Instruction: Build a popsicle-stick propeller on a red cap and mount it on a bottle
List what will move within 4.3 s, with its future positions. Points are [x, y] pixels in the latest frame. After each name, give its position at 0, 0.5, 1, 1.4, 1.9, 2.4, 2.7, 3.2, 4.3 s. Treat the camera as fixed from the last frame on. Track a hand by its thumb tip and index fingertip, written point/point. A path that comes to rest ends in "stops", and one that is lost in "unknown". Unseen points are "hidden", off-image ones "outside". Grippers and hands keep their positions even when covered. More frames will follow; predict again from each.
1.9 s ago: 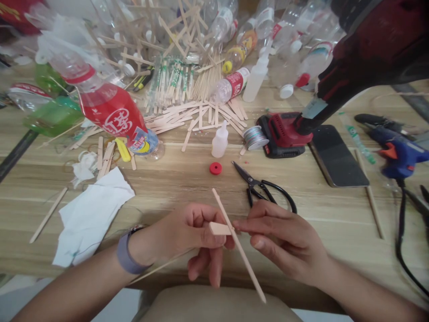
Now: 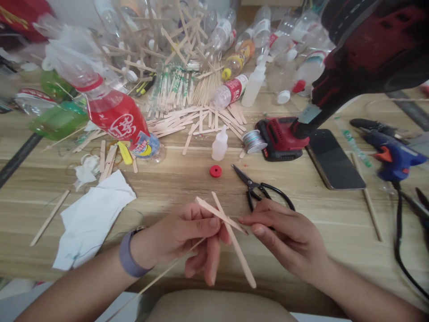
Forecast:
popsicle-stick propeller on a bamboo skewer: [222, 220] [221, 215] [222, 215] [222, 216] [226, 204] [231, 196] [223, 181] [271, 201] [421, 174]
red bottle cap with a hole: [215, 171] [215, 171] [215, 171] [215, 171] [215, 171] [215, 171] [215, 171] [215, 171] [212, 185]
left hand: [221, 218]/[225, 248] [223, 212]/[224, 242] [224, 213]/[224, 241] [226, 214]/[227, 240] [223, 214]/[239, 233] [224, 216]/[227, 241] [221, 204]/[224, 225] [291, 217]/[283, 225] [212, 193]/[216, 187]
right hand: [251, 224]/[236, 223] [244, 230]/[234, 218] [241, 228]/[232, 220] [242, 229]/[232, 225] [244, 213]/[236, 214] [247, 207]/[238, 205] [257, 201]/[252, 209] [242, 257]/[232, 254] outside/[408, 172]

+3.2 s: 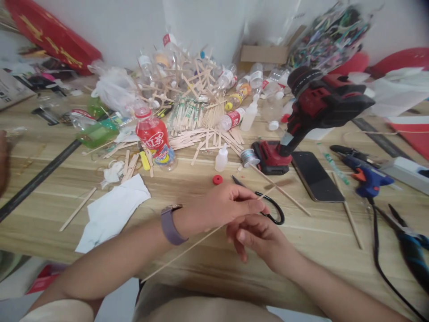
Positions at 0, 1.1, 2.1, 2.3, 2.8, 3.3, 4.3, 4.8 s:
popsicle-stick propeller on a bamboo skewer: [258, 198] [343, 176] [285, 173] [279, 174] [281, 183] [273, 180] [257, 179] [239, 174]
red bottle cap with a hole: [217, 180] [215, 189] [245, 199] [245, 200] [251, 199] [269, 179] [264, 169] [245, 159]
left hand: [271, 206]/[268, 217] [214, 195]/[218, 191] [253, 200]/[250, 200] [249, 199]/[251, 197] [243, 202]/[237, 219] [238, 207]/[236, 225] [216, 186]/[214, 182] [223, 159]/[219, 157]
right hand: [236, 234]/[229, 239] [358, 166]/[338, 175] [247, 210]/[233, 189] [247, 205]/[236, 195] [248, 202]/[238, 196] [270, 180]/[252, 173] [273, 162]/[248, 169] [251, 152]/[233, 163]

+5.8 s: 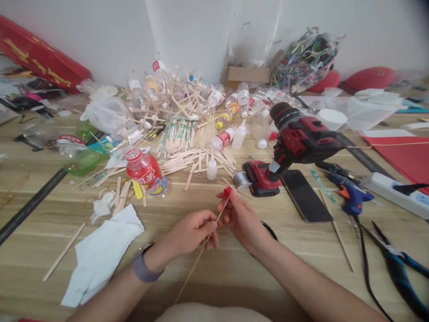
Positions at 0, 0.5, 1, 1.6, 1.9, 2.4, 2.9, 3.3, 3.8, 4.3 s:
popsicle-stick propeller on a bamboo skewer: [223, 207] [208, 203] [197, 198] [198, 199] [200, 198] [219, 196] [209, 197] [210, 188] [211, 192] [211, 192]
red bottle cap with a hole: [228, 192] [212, 195] [201, 190] [201, 190] [204, 192] [223, 189] [214, 190] [214, 181] [214, 184] [214, 184]
length of thin dark thread: hidden hidden hidden hidden hidden hidden hidden [238, 206] [229, 230] [228, 233]
left hand: [223, 223]/[219, 231] [216, 203]/[214, 209] [205, 197]/[203, 202] [203, 196]/[202, 202] [206, 198]/[206, 202] [220, 196]/[223, 202] [212, 195]/[214, 201] [213, 186]/[214, 191] [224, 236]/[227, 244] outside
right hand: [231, 189]/[218, 196] [217, 208]/[211, 210] [220, 190]/[218, 187] [224, 195]/[220, 198] [228, 212]/[225, 217] [233, 224]/[236, 229] [229, 231]/[233, 237] [227, 233]/[233, 240] [231, 227]/[231, 231] [240, 207]/[238, 206]

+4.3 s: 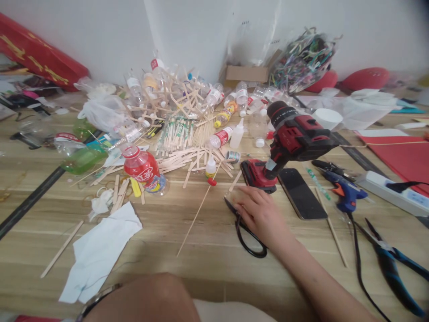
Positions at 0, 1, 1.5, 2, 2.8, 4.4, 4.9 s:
red-labelled iced tea bottle: [143, 170] [143, 170] [143, 170] [142, 166] hidden [195, 235] [196, 240]
length of thin dark thread: [224, 230] [221, 237] [221, 263] [224, 259] [223, 251] [221, 250] hidden
left hand: outside [220, 246]/[231, 235] [216, 248]/[230, 233] [160, 165]/[117, 146] unknown
right hand: [237, 204]/[235, 203] [217, 233]/[216, 247] [225, 223]/[224, 234] [228, 213]/[231, 225] [220, 220]/[226, 232] [213, 228]/[228, 223] [222, 244]/[222, 206]

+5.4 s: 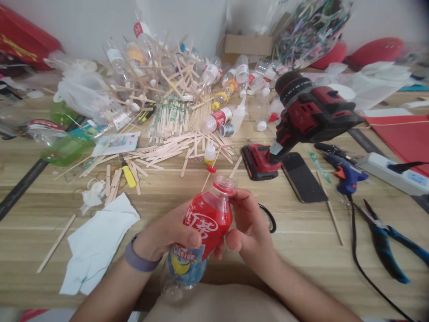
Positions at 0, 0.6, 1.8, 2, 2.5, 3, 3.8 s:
left hand: [203, 244]/[223, 232] [199, 239]/[220, 228] [193, 223]/[218, 235] [198, 220]/[221, 229] [200, 220]/[221, 229] [199, 220]/[220, 227] [198, 217]/[219, 224]
right hand: [234, 247]/[224, 198] [236, 235]/[226, 198] [222, 226]/[219, 198] [220, 229]/[223, 191] [223, 216]/[228, 188] [218, 230]/[226, 190] [218, 230]/[227, 190]

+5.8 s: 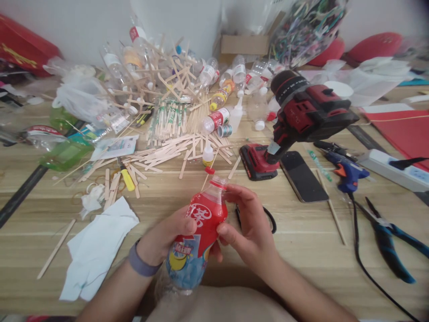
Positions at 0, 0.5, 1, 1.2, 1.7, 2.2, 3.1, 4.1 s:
red-labelled iced tea bottle: [192, 238] [191, 240] [190, 246] [192, 249] [189, 250] [177, 259] [175, 286] [156, 267]
left hand: [196, 223]/[220, 229] [194, 230]/[219, 235] [190, 247]/[221, 234] [191, 255]/[221, 236] [195, 279]/[221, 236] [193, 285]/[212, 239] [197, 312]/[216, 276] [174, 261]/[198, 217]
right hand: [217, 226]/[226, 188] [218, 237]/[228, 190] [216, 249]/[229, 192] [221, 250]/[233, 193] [218, 268]/[234, 199] [231, 248]/[227, 218] [239, 291]/[215, 273] [263, 206]/[260, 212]

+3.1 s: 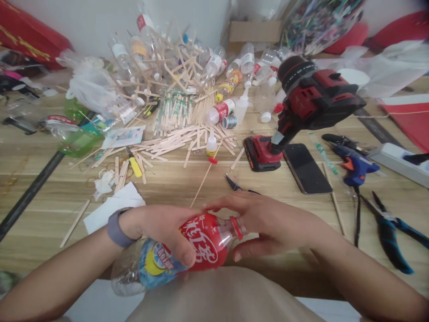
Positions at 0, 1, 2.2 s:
red-labelled iced tea bottle: [178, 254] [161, 238] [160, 230]
length of thin dark thread: hidden [232, 190] [199, 185]
left hand: [195, 270]/[214, 250] [177, 232]/[200, 200] [196, 184]/[204, 184]
right hand: [234, 262]/[213, 246] [261, 189]/[258, 195] [201, 186]/[200, 194]

